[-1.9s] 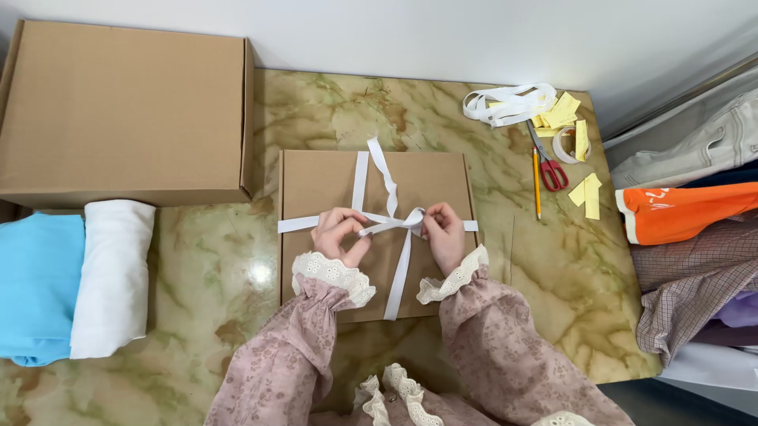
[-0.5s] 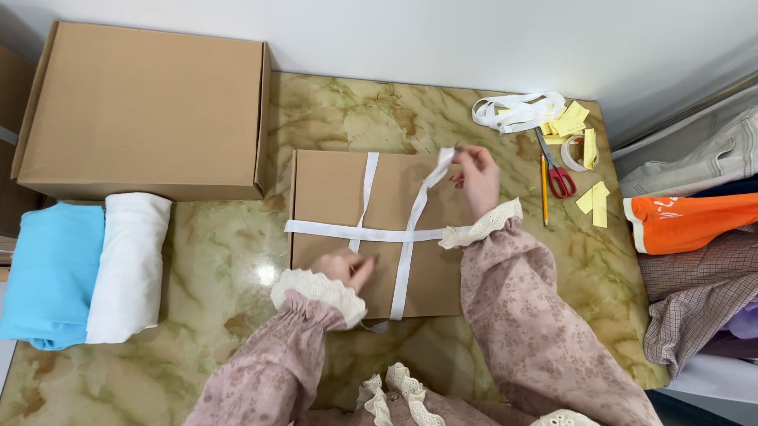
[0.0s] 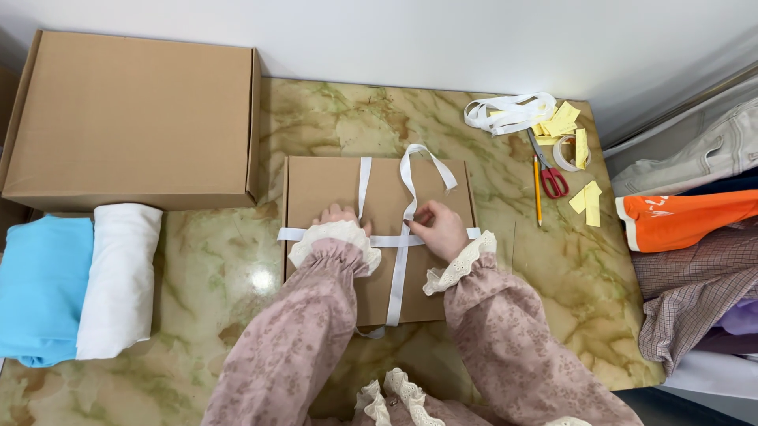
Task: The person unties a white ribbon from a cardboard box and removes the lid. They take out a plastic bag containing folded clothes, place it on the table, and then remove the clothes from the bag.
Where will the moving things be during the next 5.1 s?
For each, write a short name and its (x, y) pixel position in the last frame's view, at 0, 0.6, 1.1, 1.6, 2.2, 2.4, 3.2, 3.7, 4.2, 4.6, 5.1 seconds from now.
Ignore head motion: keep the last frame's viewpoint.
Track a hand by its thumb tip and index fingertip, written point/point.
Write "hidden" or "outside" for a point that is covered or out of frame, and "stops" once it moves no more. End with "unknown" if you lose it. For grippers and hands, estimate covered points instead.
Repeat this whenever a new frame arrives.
white ribbon: (400, 239) (401, 235) (402, 240) (397, 252) (407, 246) (408, 243) (391, 212) (393, 201) (349, 197) (337, 207) (357, 181)
left hand: (368, 223)/(349, 220) (352, 83)/(360, 87) (366, 213)/(351, 209) (356, 259)/(343, 249) (358, 256)/(346, 253) (359, 264)/(348, 252) (319, 224)/(312, 244) (337, 223)/(327, 246) (310, 198)/(304, 223) (322, 209)/(313, 233) (284, 200)/(285, 233)
right hand: (408, 225)/(417, 218) (420, 232)/(428, 230) (400, 255)/(405, 252) (396, 278)/(392, 273) (483, 330)/(487, 333) (459, 290)/(462, 267) (462, 208)/(459, 213) (449, 187)/(444, 198) (414, 226)/(421, 175) (353, 218)/(354, 241) (443, 160)/(434, 189)

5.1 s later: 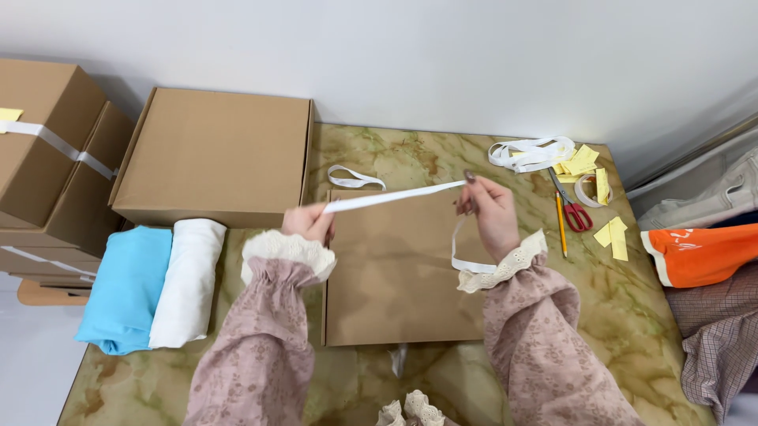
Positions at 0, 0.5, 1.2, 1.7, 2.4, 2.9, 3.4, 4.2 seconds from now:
white ribbon: (397, 195) (399, 245) (398, 191) (383, 221) (408, 203) (416, 194) (418, 223) (409, 224)
left hand: (336, 210)/(335, 237) (365, 229)/(355, 249) (324, 217)/(319, 237) (332, 213)/(328, 236) (325, 227)/(322, 249) (388, 222)/(374, 212) (410, 226)/(409, 236) (358, 225)/(366, 235)
right hand: (469, 179)/(462, 203) (410, 240)/(411, 198) (473, 176)/(473, 201) (410, 227)/(416, 184) (470, 162)/(475, 186) (476, 158)/(475, 188) (425, 221)/(434, 235) (464, 223)/(468, 232)

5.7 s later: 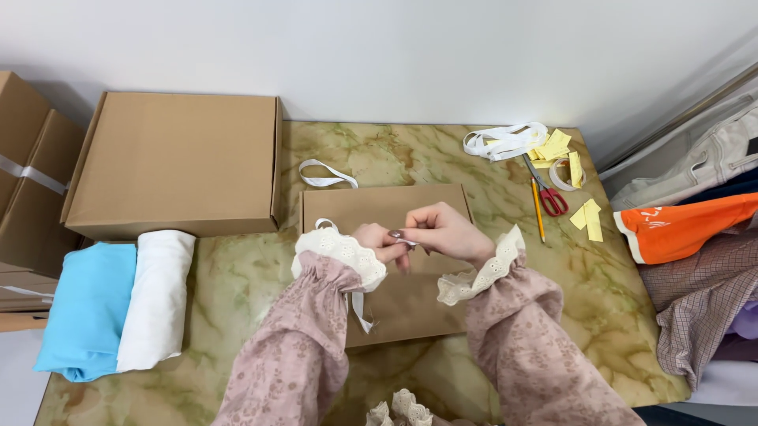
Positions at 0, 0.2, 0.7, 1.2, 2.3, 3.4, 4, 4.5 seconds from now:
white ribbon: (398, 239) (389, 236) (400, 220) (411, 218) (440, 197) (307, 169) (358, 229) (415, 222)
left hand: (410, 248)/(408, 264) (381, 236)/(382, 263) (380, 217)/(384, 245) (434, 250)/(429, 222) (449, 204)/(442, 233) (290, 140)/(296, 165) (320, 175)/(329, 183) (423, 202)/(418, 223)
right hand: (399, 237)/(407, 244) (435, 238)/(437, 246) (491, 223)/(486, 235) (451, 194)/(446, 210) (481, 229)/(473, 247) (454, 200)/(449, 212) (461, 172)/(450, 195) (437, 211)/(427, 205)

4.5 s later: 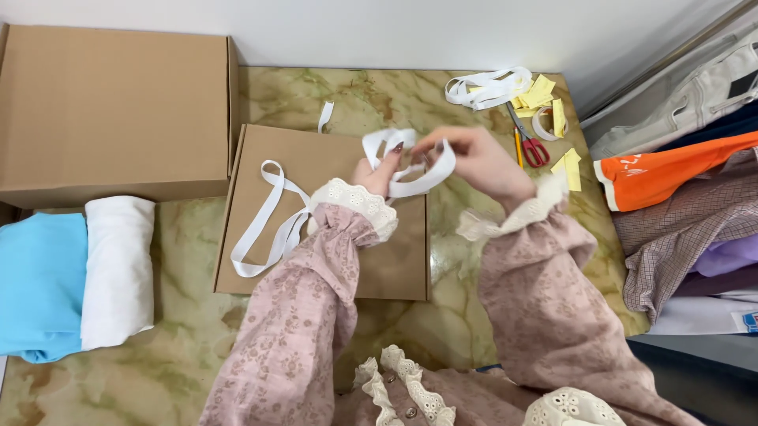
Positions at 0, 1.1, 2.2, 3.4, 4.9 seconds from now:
white ribbon: (397, 172) (372, 160) (297, 181) (368, 198) (363, 199)
small flat cardboard box: (328, 213) (328, 213) (331, 213) (391, 219) (398, 222)
left hand: (404, 150)/(399, 174) (386, 153)/(378, 158) (266, 143)/(289, 172) (379, 145)/(378, 155) (339, 154)/(337, 156)
right hand: (422, 157)/(410, 151) (420, 167)/(400, 131) (407, 198)/(428, 172) (443, 179)/(452, 147) (415, 111)/(415, 126)

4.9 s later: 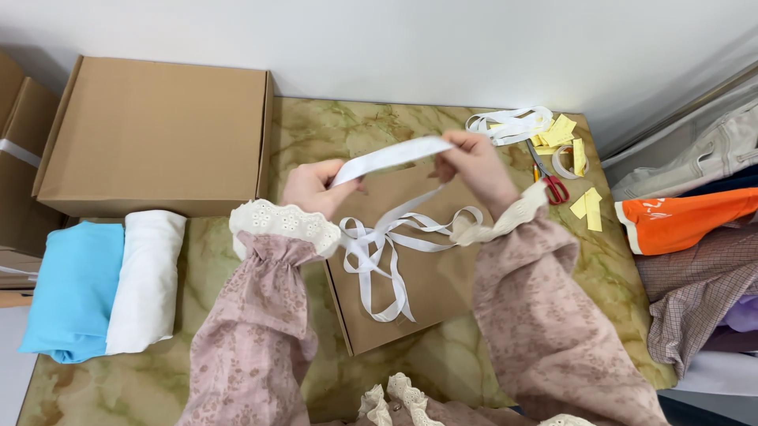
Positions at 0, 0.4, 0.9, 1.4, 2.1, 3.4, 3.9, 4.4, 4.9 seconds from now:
white ribbon: (381, 227) (401, 225) (422, 214) (402, 194) (406, 215) (416, 196) (428, 196) (424, 190) (419, 196)
left hand: (361, 184)/(359, 186) (422, 218)/(407, 167) (444, 196)/(419, 217) (394, 173)/(382, 192) (412, 153)/(406, 161) (432, 248)/(414, 162) (437, 225)/(422, 232) (417, 210)/(409, 213) (413, 217)/(403, 229)
right hand: (435, 148)/(434, 162) (431, 139)/(431, 140) (505, 71)/(509, 84) (610, 105)/(614, 121) (458, 224)/(467, 164) (420, 186)/(419, 199) (438, 168)/(438, 177) (449, 163)/(445, 173) (438, 214)/(425, 190)

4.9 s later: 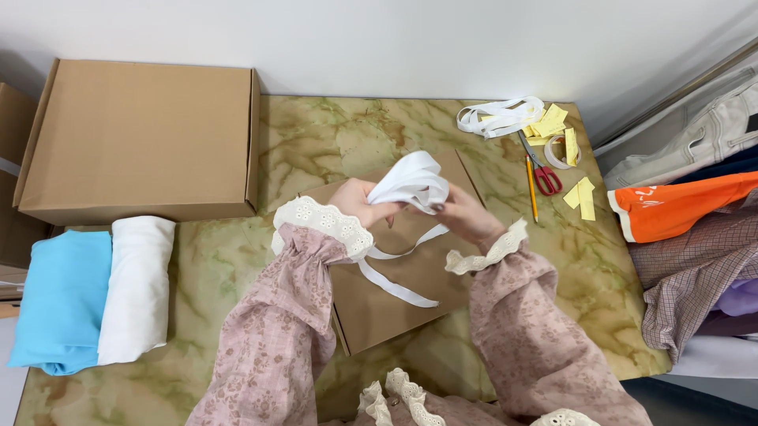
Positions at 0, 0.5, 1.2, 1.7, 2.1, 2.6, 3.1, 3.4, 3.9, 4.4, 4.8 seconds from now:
white ribbon: (409, 189) (374, 152) (367, 163) (405, 187) (404, 195) (385, 188) (424, 188) (471, 181) (554, 104) (483, 107) (480, 109)
left hand: (403, 210)/(393, 223) (371, 171)/(370, 194) (369, 176)/(368, 189) (417, 236)/(406, 200) (426, 241)/(415, 227) (395, 219)/(384, 219) (421, 220)/(408, 216) (446, 228)/(433, 217) (429, 205)/(426, 192) (400, 174)/(401, 168) (399, 171)/(399, 165)
right hand: (429, 207)/(416, 183) (366, 259)/(372, 267) (424, 216)/(427, 221) (414, 198)/(413, 200) (404, 194)/(402, 195) (425, 195)/(421, 180) (408, 199)/(404, 198) (446, 179)/(442, 184) (538, 118)/(540, 129) (496, 102)/(485, 99) (497, 111)/(486, 88)

